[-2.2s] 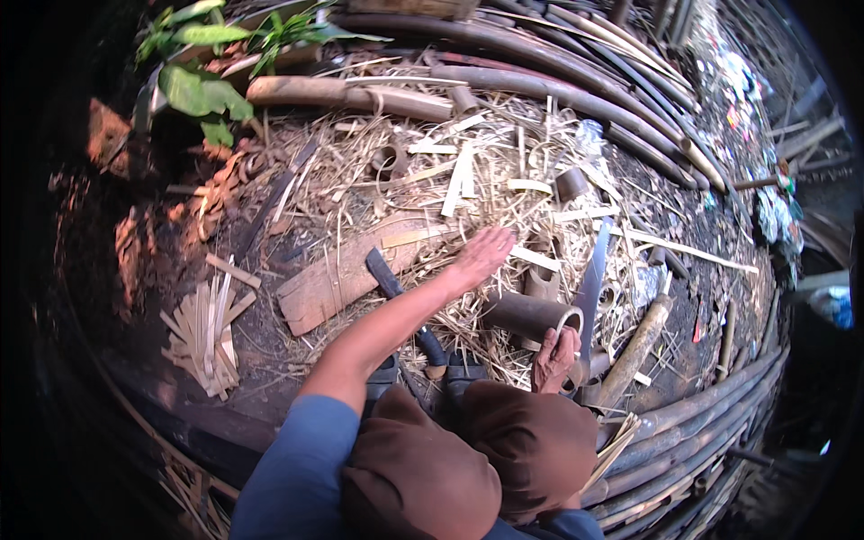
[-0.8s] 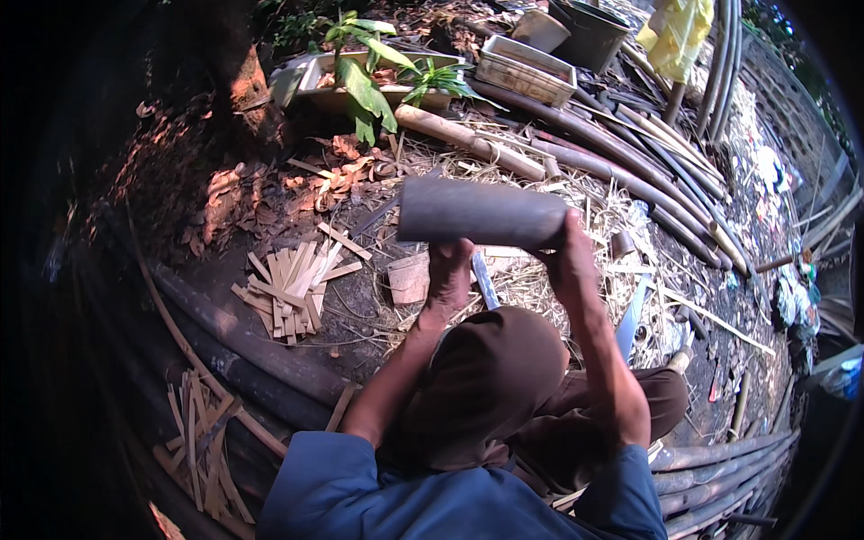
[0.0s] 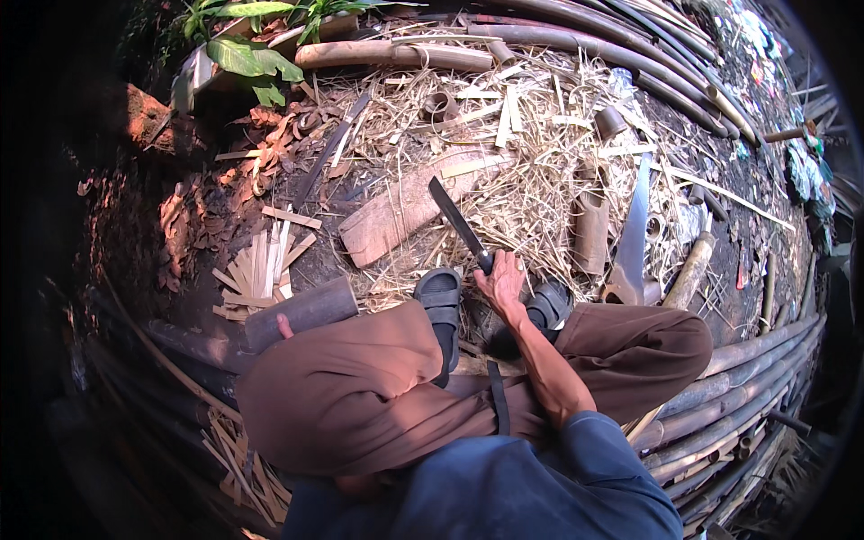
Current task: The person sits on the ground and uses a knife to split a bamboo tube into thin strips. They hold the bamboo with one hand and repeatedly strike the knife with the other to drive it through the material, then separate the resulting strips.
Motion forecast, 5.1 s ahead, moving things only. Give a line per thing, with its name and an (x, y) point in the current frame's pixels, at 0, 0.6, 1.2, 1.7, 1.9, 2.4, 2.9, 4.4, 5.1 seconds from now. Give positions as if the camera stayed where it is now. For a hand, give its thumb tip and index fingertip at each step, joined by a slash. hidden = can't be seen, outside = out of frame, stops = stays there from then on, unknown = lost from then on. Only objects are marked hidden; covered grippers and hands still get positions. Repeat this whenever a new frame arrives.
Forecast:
machete knife with black handle: (462, 227) (559, 46) (465, 216) (529, 203) (507, 192) (487, 216) (507, 190) (485, 241) (480, 268)
bamboo tube section: (301, 313) (325, 315) (332, 270) (454, 152) (444, 155) (412, 152) (436, 158) hidden hidden
curved split bamboo piece: hidden hidden hidden hidden hidden hidden hidden (519, 183) (523, 166)
left hand: (297, 309)/(300, 304) (309, 313)/(309, 314) (336, 270)/(320, 274) (461, 184)/(449, 134) (444, 185)/(446, 140) (420, 175)/(402, 136) (452, 179)/(431, 141) (417, 200)/(405, 187) (505, 187)/(507, 183)
right hand: (477, 274)/(495, 260) (467, 76)/(470, 74) (474, 250)/(477, 259) (520, 267)/(533, 254) (506, 265)/(519, 251) (495, 265)/(499, 264) (511, 250)/(516, 243) (491, 275)/(498, 281) (477, 290)/(485, 291)

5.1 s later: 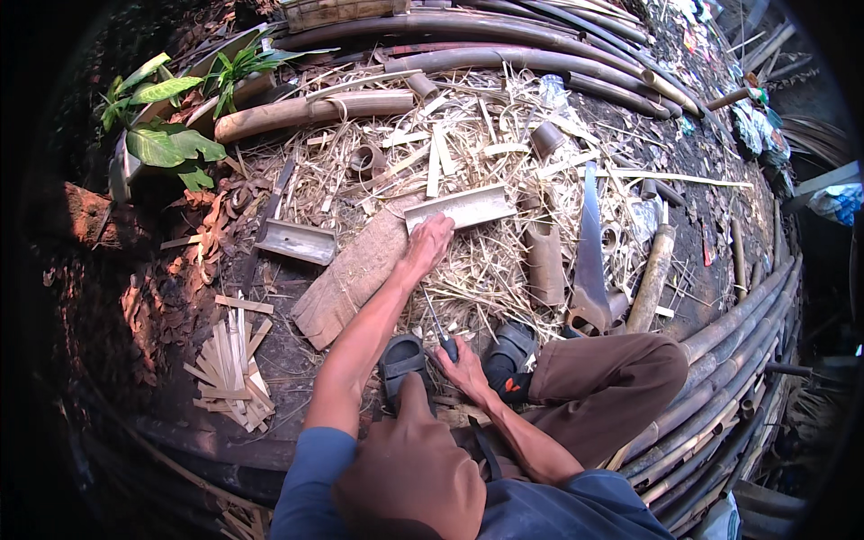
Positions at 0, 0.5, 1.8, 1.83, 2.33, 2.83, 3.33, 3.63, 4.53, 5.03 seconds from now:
machete knife with black handle: (437, 324) (446, 271) (361, 224) (361, 222) (352, 225) (371, 212) (442, 207) (414, 259) (417, 214) (418, 206)
curved split bamboo piece: (460, 209) (358, 225) (367, 227) (369, 225) (357, 224) (373, 210) (425, 185) (414, 178) stops
flat bamboo slat: hidden hidden hidden hidden hidden hidden (371, 235) (347, 235) (349, 325) (336, 309)
left hand: (446, 234)/(448, 230) (364, 215)/(353, 207) (374, 256)/(371, 248) (374, 256)/(371, 248) (366, 250)/(361, 238) (371, 254)/(354, 235) (369, 227)/(361, 220) (349, 228)/(349, 222) (341, 356)/(353, 344) (346, 360)/(336, 323)
right hand: (438, 348)/(448, 344) (449, 327)/(457, 330) (389, 289)/(393, 276) (389, 289)/(394, 276) (384, 287)/(392, 272) (396, 266)/(406, 263) (451, 248)/(462, 249) (426, 300)/(436, 300) (444, 265)/(455, 266) (439, 253)/(452, 253)

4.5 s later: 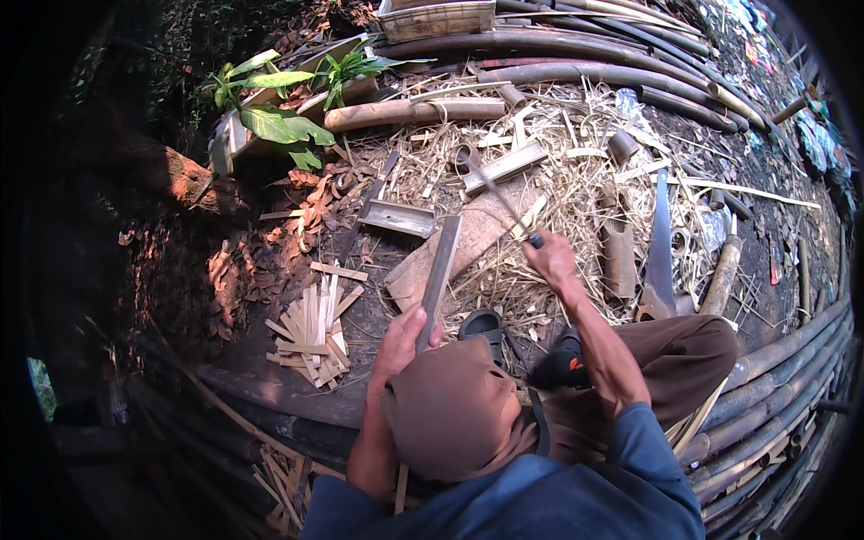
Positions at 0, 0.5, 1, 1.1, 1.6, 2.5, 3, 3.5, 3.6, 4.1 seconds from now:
machete knife with black handle: (502, 201) (503, 193) (443, 214) (436, 216) (428, 236) (419, 262) (414, 266) (403, 285) (412, 263) (413, 204)
flat bamboo slat: (437, 279) (426, 269) (419, 280) (402, 270) (419, 269) (407, 270) (410, 276) (425, 269) (417, 274) (417, 297)
left hand: (426, 303)/(437, 298) (429, 313)/(424, 282) (434, 281)/(444, 268) (430, 271)/(432, 256) (407, 286)/(432, 290) (428, 286)/(418, 275) (424, 313)/(425, 290) (432, 303)/(433, 291) (427, 319)/(428, 310) (417, 299)/(441, 287)
right hand: (523, 247)/(533, 249) (520, 235)/(531, 236) (465, 263)/(478, 265) (458, 269)/(470, 269) (482, 259)/(492, 258) (480, 288)/(485, 275) (480, 271)/(485, 265) (465, 293)/(470, 282) (483, 268)/(490, 262) (477, 250)/(488, 247)

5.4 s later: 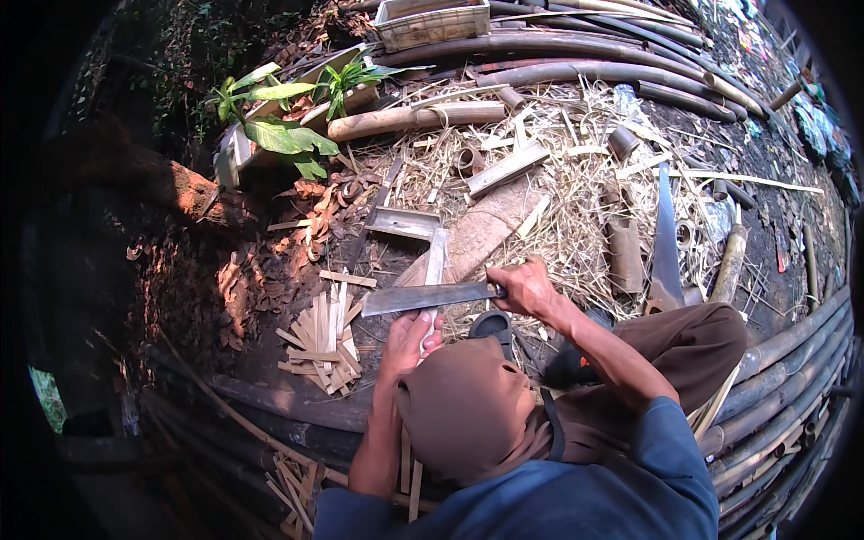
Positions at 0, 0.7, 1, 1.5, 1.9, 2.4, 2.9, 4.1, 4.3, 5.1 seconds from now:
machete knife with black handle: (429, 296) (522, 215) (561, 181) (518, 226) (479, 214) (477, 217) (474, 213) (452, 228) (478, 258) (481, 218)
flat bamboo slat: (433, 281) (434, 304) (389, 254) (439, 242) (470, 248) (483, 248) (482, 248) (465, 254) (460, 255) (460, 243)
left hand: (430, 318)/(437, 298) (432, 340)/(434, 330) (411, 274)/(404, 263) (435, 230)/(430, 221) (487, 244)/(480, 245) (499, 242)/(489, 243) (496, 243)/(490, 244) (450, 250)/(450, 260) (444, 251)/(448, 265) (472, 243)/(464, 236)
right hand: (499, 276)/(505, 270) (561, 246)/(566, 249) (566, 238)/(569, 252) (530, 284)/(536, 252) (506, 253)/(492, 251) (501, 251)/(486, 260) (497, 257)/(491, 248) (476, 272)/(485, 272) (492, 286)/(497, 296) (504, 258)/(497, 251)

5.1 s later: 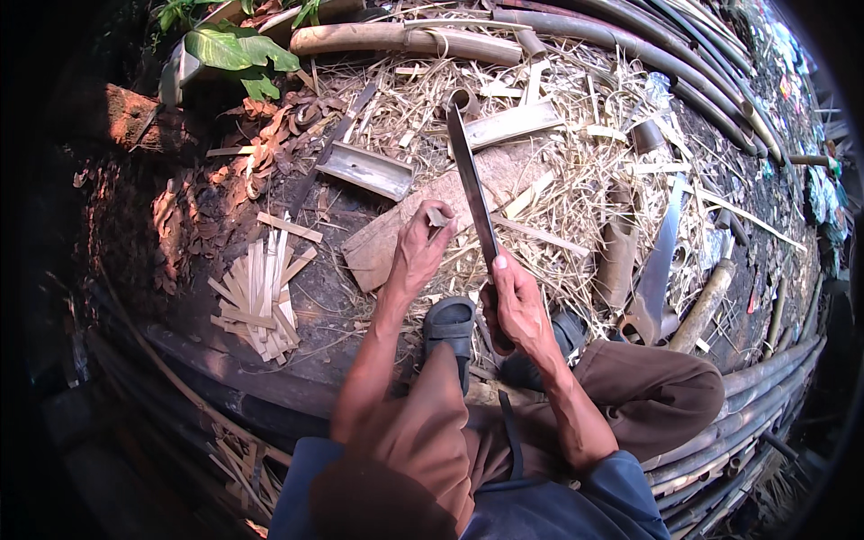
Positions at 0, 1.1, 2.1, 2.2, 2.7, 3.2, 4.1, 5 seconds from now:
machete knife with black handle: (474, 196) (468, 189) (467, 161) (464, 172) (445, 167) (461, 199) (441, 211) (457, 265)
flat bamboo slat: (437, 219) (469, 227) (480, 214) (479, 215) (461, 207) (488, 208) (455, 199) (402, 253)
left hand: (453, 221)/(444, 209) (471, 238)/(469, 213) (481, 239)/(470, 202) (480, 243)/(459, 194) (407, 245)/(388, 218) (519, 230)/(511, 192) (491, 196)/(483, 205) (308, 151)/(312, 136)
right hand: (496, 260)/(485, 240) (490, 253)/(471, 251) (488, 259)/(484, 231) (489, 252)/(486, 225) (478, 246)/(488, 212) (475, 263)/(478, 245) (465, 256)/(470, 250) (468, 298)/(476, 285)

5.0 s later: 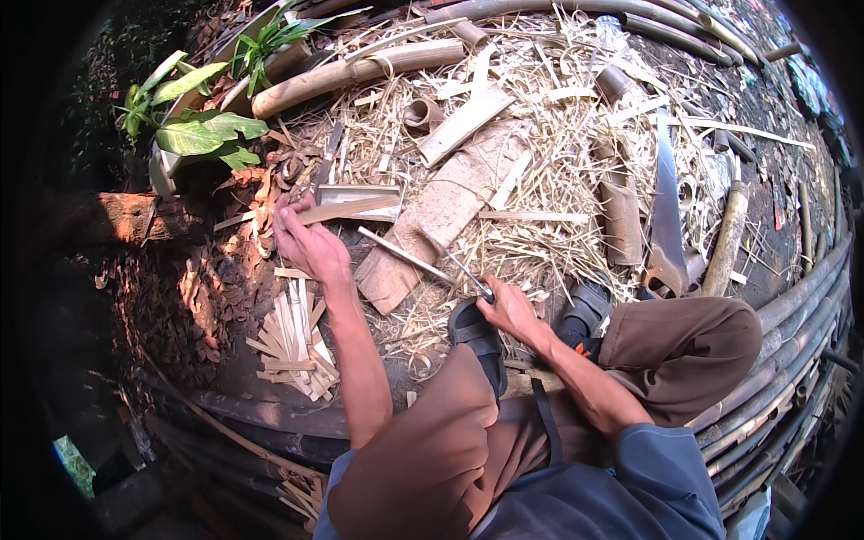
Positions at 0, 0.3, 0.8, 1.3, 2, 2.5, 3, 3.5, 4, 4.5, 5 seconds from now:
machete knife with black handle: (462, 269) (468, 274) (404, 269) (441, 260) (484, 245) (485, 253) (485, 258) (419, 267) (457, 245) (447, 196) (439, 202)
thin dark-backed bamboo strip: (347, 209) (395, 238) (408, 246) (416, 244) (292, 319) (284, 338) stops
flat bamboo slat: (405, 255) (405, 255) (405, 255) (405, 255) (405, 255) (405, 255) (372, 268) (383, 258) (383, 249) (423, 229) (448, 235)
left hand: (286, 209)/(288, 195) (344, 241)/(356, 236) (351, 256)/(376, 257) (379, 250)/(397, 258) (330, 300)/(319, 284) (389, 279)/(370, 280) (354, 243)/(352, 239) (342, 264)/(346, 255) (335, 260)/(370, 229) (399, 223)/(439, 227) (434, 225)/(455, 228)
right hand: (481, 296)/(486, 282) (477, 299)/(485, 299) (453, 295)/(460, 297) (473, 293)/(479, 293) (501, 283)/(507, 288) (503, 289)/(510, 277) (498, 299)/(510, 290) (462, 314)/(474, 311) (475, 289)/(489, 295) (476, 252)/(465, 245) (473, 245)/(473, 275)

